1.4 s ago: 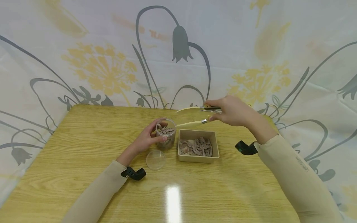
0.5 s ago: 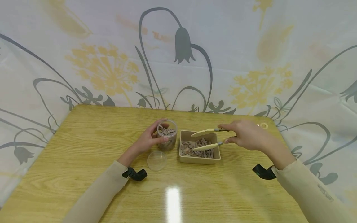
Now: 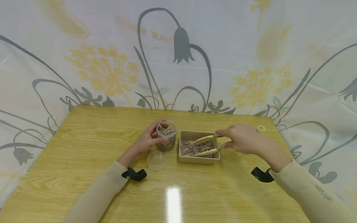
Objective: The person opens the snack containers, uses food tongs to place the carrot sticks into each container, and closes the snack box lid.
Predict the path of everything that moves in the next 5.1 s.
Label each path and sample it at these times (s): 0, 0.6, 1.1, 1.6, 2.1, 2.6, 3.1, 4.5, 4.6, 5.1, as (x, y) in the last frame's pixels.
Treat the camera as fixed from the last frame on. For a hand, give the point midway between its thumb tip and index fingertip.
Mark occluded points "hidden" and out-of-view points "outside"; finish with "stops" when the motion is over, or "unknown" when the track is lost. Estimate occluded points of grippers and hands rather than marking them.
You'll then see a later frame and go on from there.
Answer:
yellow-tipped metal tongs: (223, 141) (217, 140) (219, 138) (221, 124) (206, 116) (198, 118) (201, 117) (241, 144) (240, 145) (240, 147)
bunch of purple snack sticks: (194, 149) (193, 149) (193, 146) (189, 131) (173, 125) (166, 126) (166, 131) stops
right hand: (220, 141) (212, 140) (216, 136) (219, 122) (204, 115) (196, 116) (198, 115) (242, 140) (243, 141) (242, 144)

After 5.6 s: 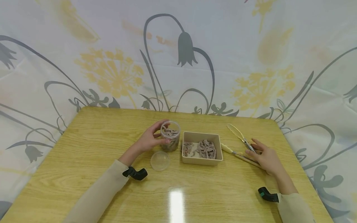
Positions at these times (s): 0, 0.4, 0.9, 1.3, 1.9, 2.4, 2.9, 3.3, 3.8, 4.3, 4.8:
clear plastic snack jar: (170, 137) (170, 137) (170, 137) (170, 137) (170, 137) (171, 137) (171, 140) (169, 144) (167, 143) (165, 142) (167, 148)
clear round jar lid: (160, 161) (160, 161) (160, 161) (160, 161) (160, 161) (156, 154) (152, 136) (164, 134) (164, 133) (163, 133) (166, 141)
left hand: (172, 130) (167, 131) (163, 141) (164, 156) (165, 161) (162, 152) (157, 135) (169, 133) (171, 133) (167, 134) (169, 143)
right hand: (249, 144) (256, 138) (229, 130) (198, 130) (177, 131) (174, 132) (173, 135) (170, 136) (169, 136) (165, 141) (168, 148)

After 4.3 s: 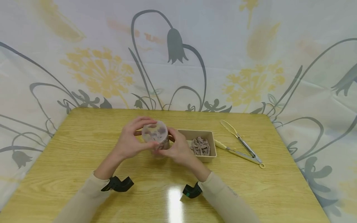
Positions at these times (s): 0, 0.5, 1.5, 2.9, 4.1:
clear plastic snack jar: (158, 141) (160, 147) (161, 148) (158, 143) (157, 146)
clear round jar lid: (155, 132) (157, 140) (152, 135) stops
left hand: (160, 133) (161, 141) (160, 135) (163, 131) (161, 135)
right hand: (158, 140) (161, 147) (161, 145) (158, 144) (157, 142)

